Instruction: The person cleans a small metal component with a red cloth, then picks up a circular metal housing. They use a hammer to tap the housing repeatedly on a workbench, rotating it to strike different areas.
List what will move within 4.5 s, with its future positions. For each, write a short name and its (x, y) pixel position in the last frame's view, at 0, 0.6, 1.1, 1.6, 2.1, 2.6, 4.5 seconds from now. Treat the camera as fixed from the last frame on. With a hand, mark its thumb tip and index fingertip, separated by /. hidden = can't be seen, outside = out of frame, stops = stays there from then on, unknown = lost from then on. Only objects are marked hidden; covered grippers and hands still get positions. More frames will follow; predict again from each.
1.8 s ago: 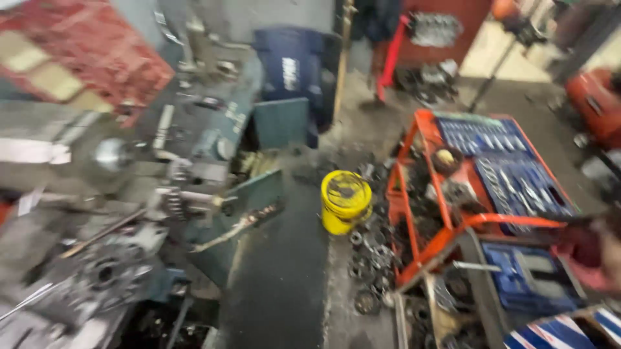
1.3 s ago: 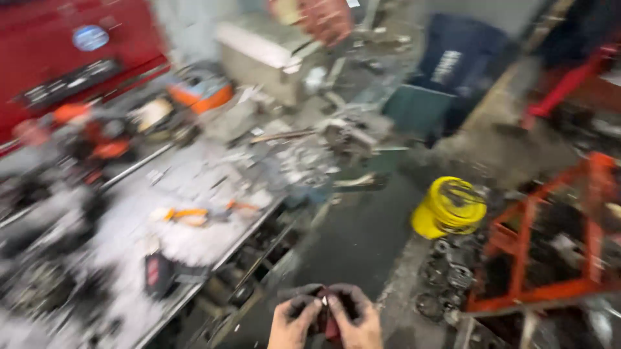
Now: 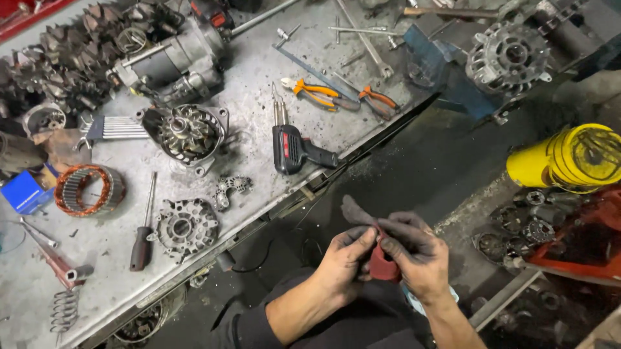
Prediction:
red and grey work glove used as a cloth: (380, 242) (379, 241) (379, 242) (397, 233) (382, 235) (370, 229) (409, 223)
small round metal component with pin: hidden hidden hidden (366, 247) (375, 251) (380, 257) (374, 245)
left hand: (368, 230)/(377, 237) (372, 235)/(380, 240) (369, 236)/(378, 237) (350, 242)/(361, 249) (365, 256)/(370, 246) (369, 268)/(383, 251) (364, 247)/(379, 250)
right hand: (385, 241)/(386, 224) (381, 244)/(379, 231) (381, 242)/(376, 229) (425, 226)/(416, 230) (406, 256)/(410, 247) (378, 259)/(384, 251) (445, 277)/(419, 261)

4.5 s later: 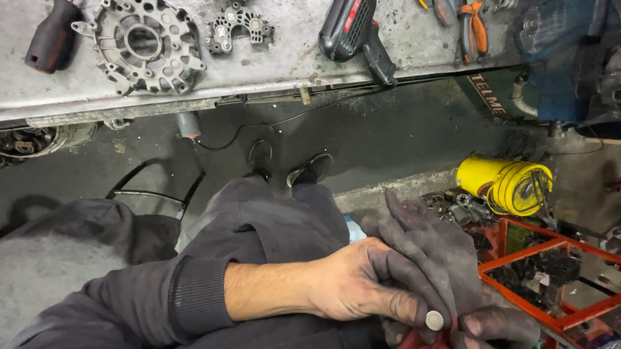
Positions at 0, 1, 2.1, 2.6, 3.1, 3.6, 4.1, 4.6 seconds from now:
red and grey work glove used as a cloth: (432, 267) (405, 240) (419, 242) (413, 219) (416, 220) (415, 209) (422, 226) (420, 154)
small round metal component with pin: (434, 320) (415, 263) (415, 265) hidden hidden hidden (416, 250) hidden
left hand: (425, 318)/(431, 324) (408, 250)/(419, 264) (409, 270)/(423, 257) (401, 255)/(411, 248) (401, 247)/(416, 239) (403, 240)/(416, 236) (405, 244)/(419, 242) (414, 199)/(426, 201)
right hand: outside/(411, 304) (407, 267)/(428, 259) (425, 263)/(441, 261) (400, 262)/(425, 248) (411, 245)/(420, 240) (414, 239)/(419, 226) (436, 256)/(439, 269) (431, 195)/(442, 186)

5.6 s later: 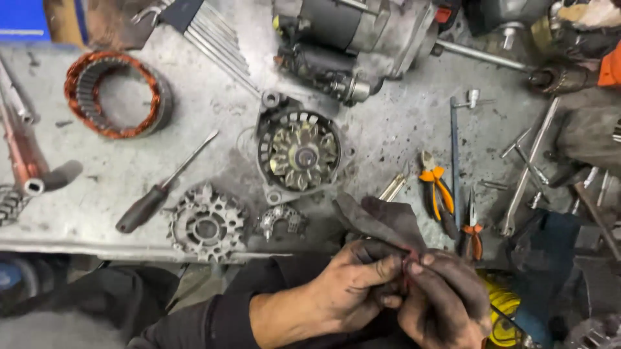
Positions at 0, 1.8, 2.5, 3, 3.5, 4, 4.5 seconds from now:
red and grey work glove used as a cloth: (388, 228) hidden hidden hidden (393, 147) (420, 156) hidden
small round metal component with pin: hidden (408, 192) (397, 177) (406, 177) (395, 178) (398, 175) (401, 171)
left hand: (392, 261)/(405, 261) (377, 203)/(394, 185) (376, 185)/(397, 180) (384, 169)/(423, 166) (366, 170)/(418, 171) (364, 166)/(414, 174) (370, 179)/(418, 175)

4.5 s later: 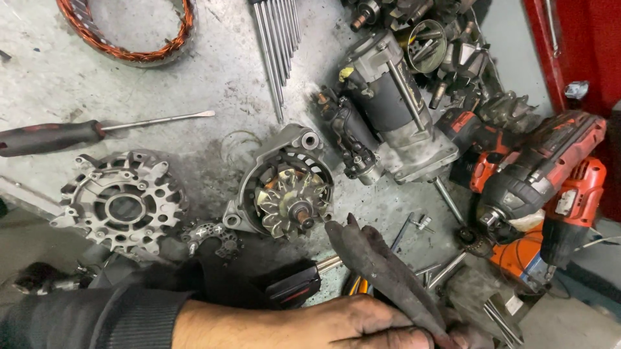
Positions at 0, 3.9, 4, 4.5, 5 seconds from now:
left hand: (415, 345)/outside (400, 298)/(413, 324) (406, 308)/(413, 330) (411, 301)/(409, 306) (418, 322)/(416, 321)

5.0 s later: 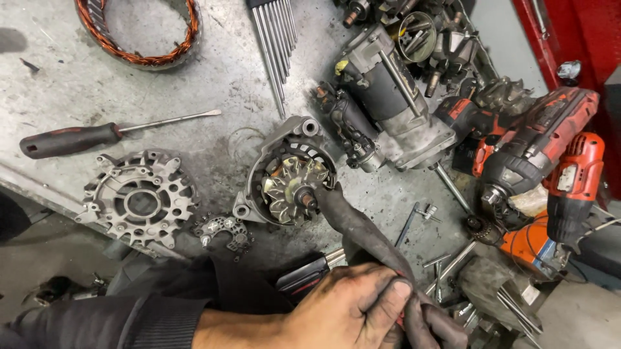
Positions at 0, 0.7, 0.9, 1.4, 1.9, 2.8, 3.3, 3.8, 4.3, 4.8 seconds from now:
red and grey work glove used as a cloth: (369, 240) (378, 259) (369, 247) (388, 279) (388, 268) (381, 266) (380, 269) (380, 272) (375, 271) (435, 225)
small round metal component with pin: hidden hidden hidden (411, 318) (413, 318) (406, 312) (405, 311) (405, 324) (409, 319) (379, 323)
left hand: (406, 294)/(408, 296) (407, 295)/(397, 307) (409, 290)/(398, 308) (406, 296)/(421, 318) (400, 298)/(419, 306) (395, 298)/(409, 311) (394, 293)/(409, 310) (395, 304)/(408, 323) (399, 313)/(408, 323) (369, 336)/(374, 337)
right hand: (397, 331)/(402, 333) (399, 303)/(407, 312) (396, 299)/(406, 311) (402, 333)/(431, 331) (385, 324)/(423, 302) (383, 317)/(407, 299) unknown

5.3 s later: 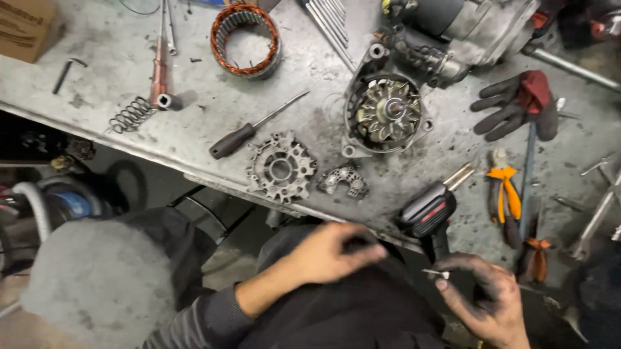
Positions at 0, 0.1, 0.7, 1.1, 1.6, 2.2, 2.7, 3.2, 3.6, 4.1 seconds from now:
small round metal component with pin: (442, 274) (444, 282) (420, 339) outside outside outside outside outside outside hidden
left hand: (380, 255)/(376, 242) (349, 242)/(342, 228) (246, 213)/(238, 199) outside/(379, 342) outside outside outside outside outside outside
right hand: (440, 281)/(444, 268) (436, 287)/(442, 276) (420, 348)/(425, 330) outside outside outside outside outside outside outside

